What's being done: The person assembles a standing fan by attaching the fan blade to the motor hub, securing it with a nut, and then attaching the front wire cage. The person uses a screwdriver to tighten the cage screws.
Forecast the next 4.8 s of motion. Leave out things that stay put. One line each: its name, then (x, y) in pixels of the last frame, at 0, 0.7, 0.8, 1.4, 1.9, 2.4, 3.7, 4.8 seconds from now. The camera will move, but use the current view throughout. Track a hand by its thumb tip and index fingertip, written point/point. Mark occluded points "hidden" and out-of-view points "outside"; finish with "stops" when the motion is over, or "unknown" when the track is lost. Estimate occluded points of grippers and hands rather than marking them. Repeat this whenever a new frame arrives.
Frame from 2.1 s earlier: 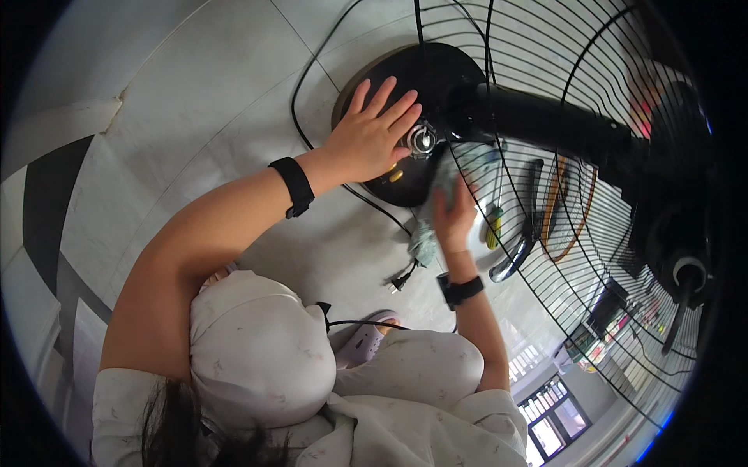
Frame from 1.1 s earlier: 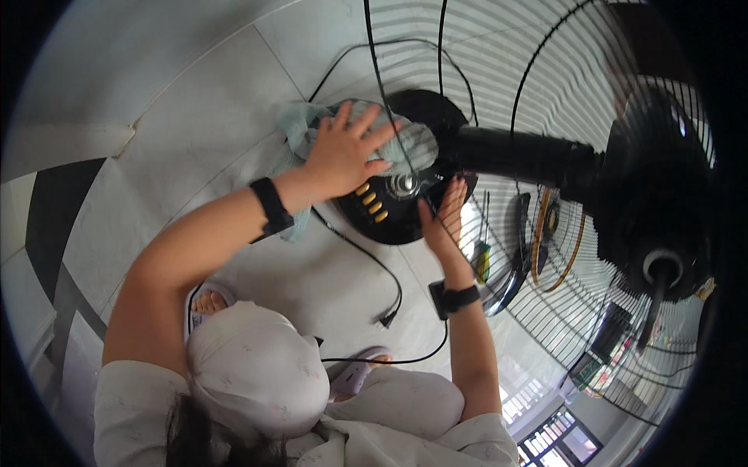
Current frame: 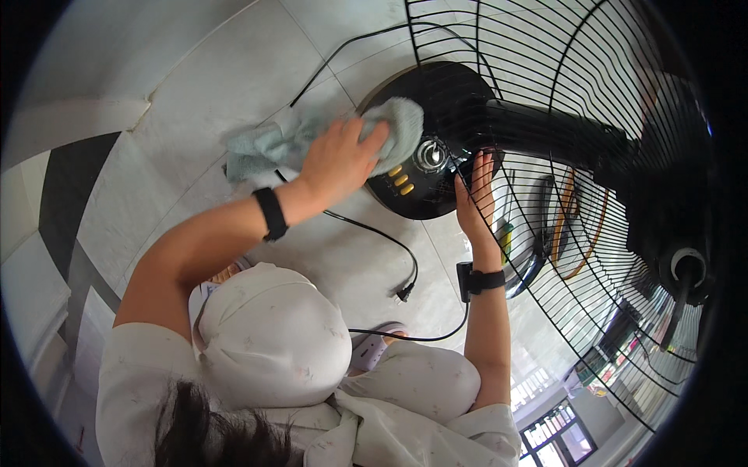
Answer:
light blue-green cleaning cloth: (321, 140) (348, 160) (347, 153) (333, 174) (405, 232) (471, 207) (425, 63) (235, 160)
left hand: (373, 151)/(385, 127) (411, 211)/(421, 195) (412, 205)/(413, 189) (374, 211)/(381, 198) (446, 229)/(446, 195) (398, 154)/(405, 115) (459, 97)/(476, 75) (235, 151)/(233, 133)
right hand: (451, 178)/(480, 152) (450, 181)/(480, 151) (454, 179)/(480, 150) (462, 172)/(478, 150) (432, 242)/(466, 216) (500, 154)/(513, 141) (431, 210)/(465, 176) (469, 210)/(480, 200)

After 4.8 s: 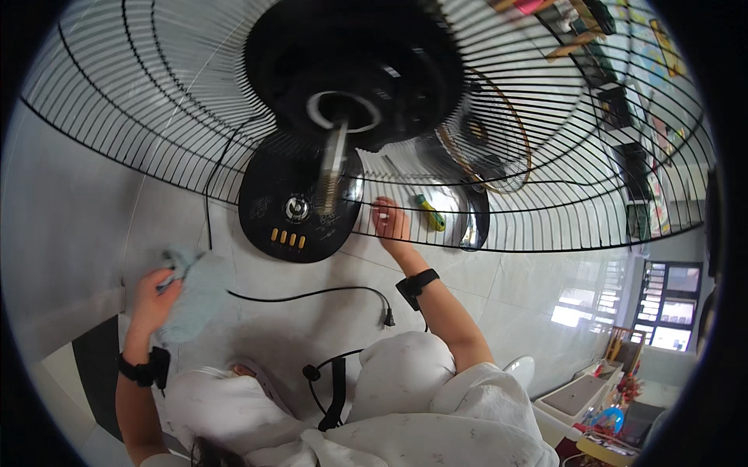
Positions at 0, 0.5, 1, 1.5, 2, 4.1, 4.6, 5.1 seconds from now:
light blue-green cleaning cloth: (191, 292) (150, 282) stops
black three-blade fan propeller: (458, 181) (458, 181) (470, 178) (460, 235) (305, 292) (223, 299) (263, 303) (256, 270)
left hand: (180, 286)/(174, 276) (167, 246)/(168, 221) (196, 259)/(194, 242) (222, 289)/(221, 271) (265, 332)/(260, 303) (209, 351)/(170, 322) (247, 345)/(190, 353) (249, 309)/(178, 329)
right hand: (374, 215)/(376, 201) (484, 198)/(486, 188) (475, 213)/(490, 216) (466, 279)/(464, 282) (365, 306)/(368, 301) (370, 339)/(358, 349) (455, 355)/(445, 376) (470, 331)/(475, 350)

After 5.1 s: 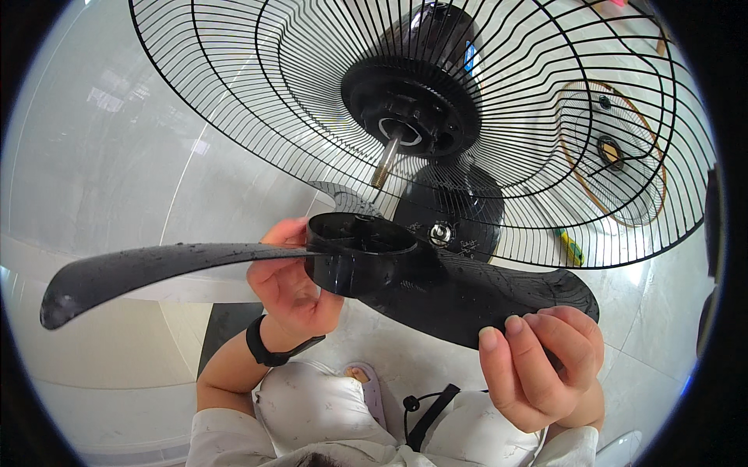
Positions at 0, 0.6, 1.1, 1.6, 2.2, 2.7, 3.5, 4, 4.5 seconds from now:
black three-blade fan propeller: (360, 252) (353, 232) (363, 231) (407, 223) (421, 254) (424, 243) (434, 233) (389, 139) (394, 126)
left hand: (343, 269)/(289, 249) (338, 252)/(273, 214) (348, 247)/(297, 200) (391, 274)/(394, 287) (399, 303)/(397, 293) (384, 294)/(394, 279) (374, 244)/(366, 234) (384, 195)/(378, 172) (399, 190)/(361, 132)
right hand: (507, 332)/(489, 339) (481, 307)/(468, 307) (461, 284)/(462, 284) (442, 261)/(448, 248) (413, 269)/(415, 254) (449, 242)/(454, 229) (512, 289)/(517, 274) (607, 228)/(617, 188) (600, 235)/(610, 182)

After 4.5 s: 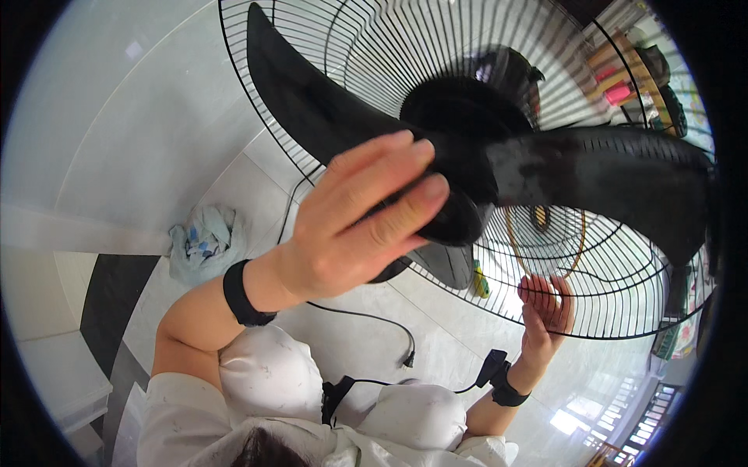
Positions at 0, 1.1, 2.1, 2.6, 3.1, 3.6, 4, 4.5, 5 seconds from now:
black three-blade fan propeller: (453, 181) (468, 190) (470, 187) (544, 263) (501, 251) (446, 261) (450, 189) stops
black round blade nut: (560, 173) (560, 173) (560, 173) (560, 173) (560, 173) (498, 288) (515, 312) (435, 328) (353, 227)
gold-rimmed front wire cage: (542, 218) (542, 218) (542, 218) (542, 218) (540, 215) (528, 318) stops
left hand: (410, 229)/(440, 183) (403, 233)/(302, 86) (392, 218)/(418, 169) (388, 229)/(398, 113) (345, 228)/(339, 145) (287, 209)/(250, 117) (319, 356)/(363, 379) (427, 373)/(457, 323) (366, 318)/(347, 215)
right hand: (529, 307)/(554, 274) (502, 352)/(547, 299) (505, 353)/(528, 302) (526, 267)/(537, 245) (522, 284)/(521, 277) (503, 284)/(516, 265) (516, 301)/(525, 293) (456, 339)/(418, 269) (413, 285)/(384, 228)

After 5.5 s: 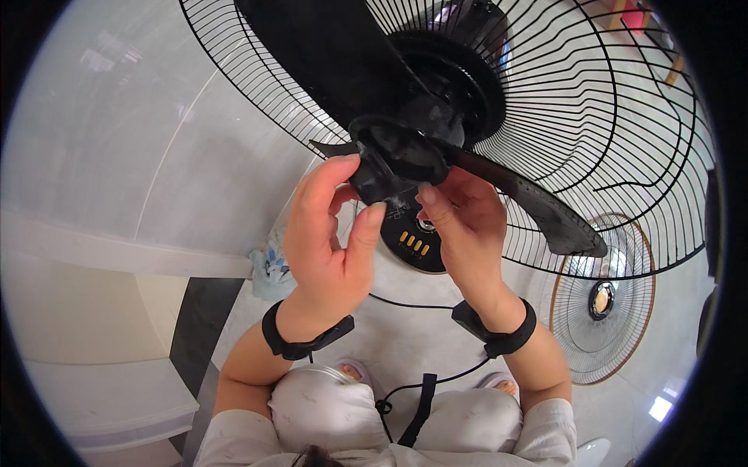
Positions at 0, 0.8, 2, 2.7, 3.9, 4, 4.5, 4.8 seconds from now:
black three-blade fan propeller: (406, 138) (402, 138) (389, 131) (401, 135) stops
black round blade nut: (378, 179) (381, 164) (359, 166) (377, 165) stops
left hand: (380, 203)/(348, 157) (397, 186)/(354, 152) (384, 185)/(344, 151) (397, 186)/(358, 169) (387, 189)/(351, 160) (383, 187)/(348, 157) (396, 211)/(335, 152) (398, 219)/(335, 153)
right hand: (415, 193)/(426, 176) (384, 197)/(388, 190) (379, 190)/(382, 179) (385, 190)/(385, 182) (390, 189)/(392, 183) (388, 189)/(390, 183) stops

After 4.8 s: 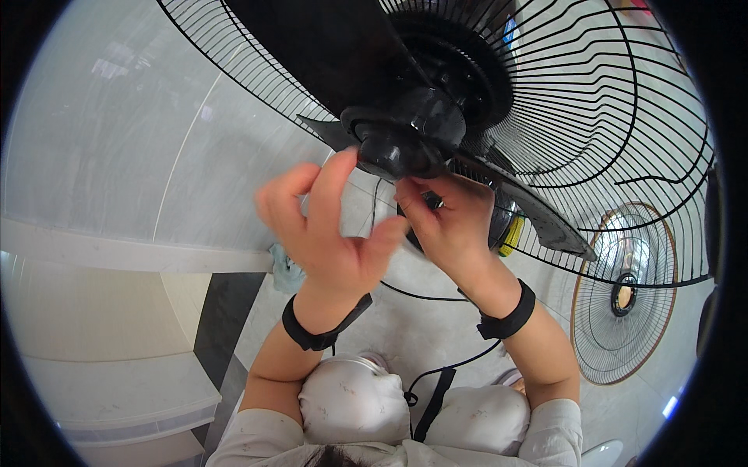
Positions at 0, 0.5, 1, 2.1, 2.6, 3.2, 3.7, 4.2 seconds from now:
black three-blade fan propeller: (404, 126) (405, 125) (402, 123) (425, 134) (416, 131) (419, 126) (408, 135) (408, 135)
black round blade nut: (389, 153) (389, 151) (388, 149) (416, 161) (406, 158) (396, 152) (383, 149) (383, 149)
left hand: (410, 215)/(341, 147) (401, 206)/(340, 144) (407, 173)/(360, 133) (427, 175)/(395, 144) (425, 167)/(396, 135) (424, 150)/(374, 126) (376, 193)/(316, 154) (327, 197)/(315, 182)
right hand: (397, 185)/(403, 175) (397, 186)/(402, 175) (398, 184)/(405, 179) (494, 205)/(535, 196) (564, 220)/(579, 175) (502, 203)/(494, 176) (508, 331)/(512, 336) (593, 319)/(597, 324)

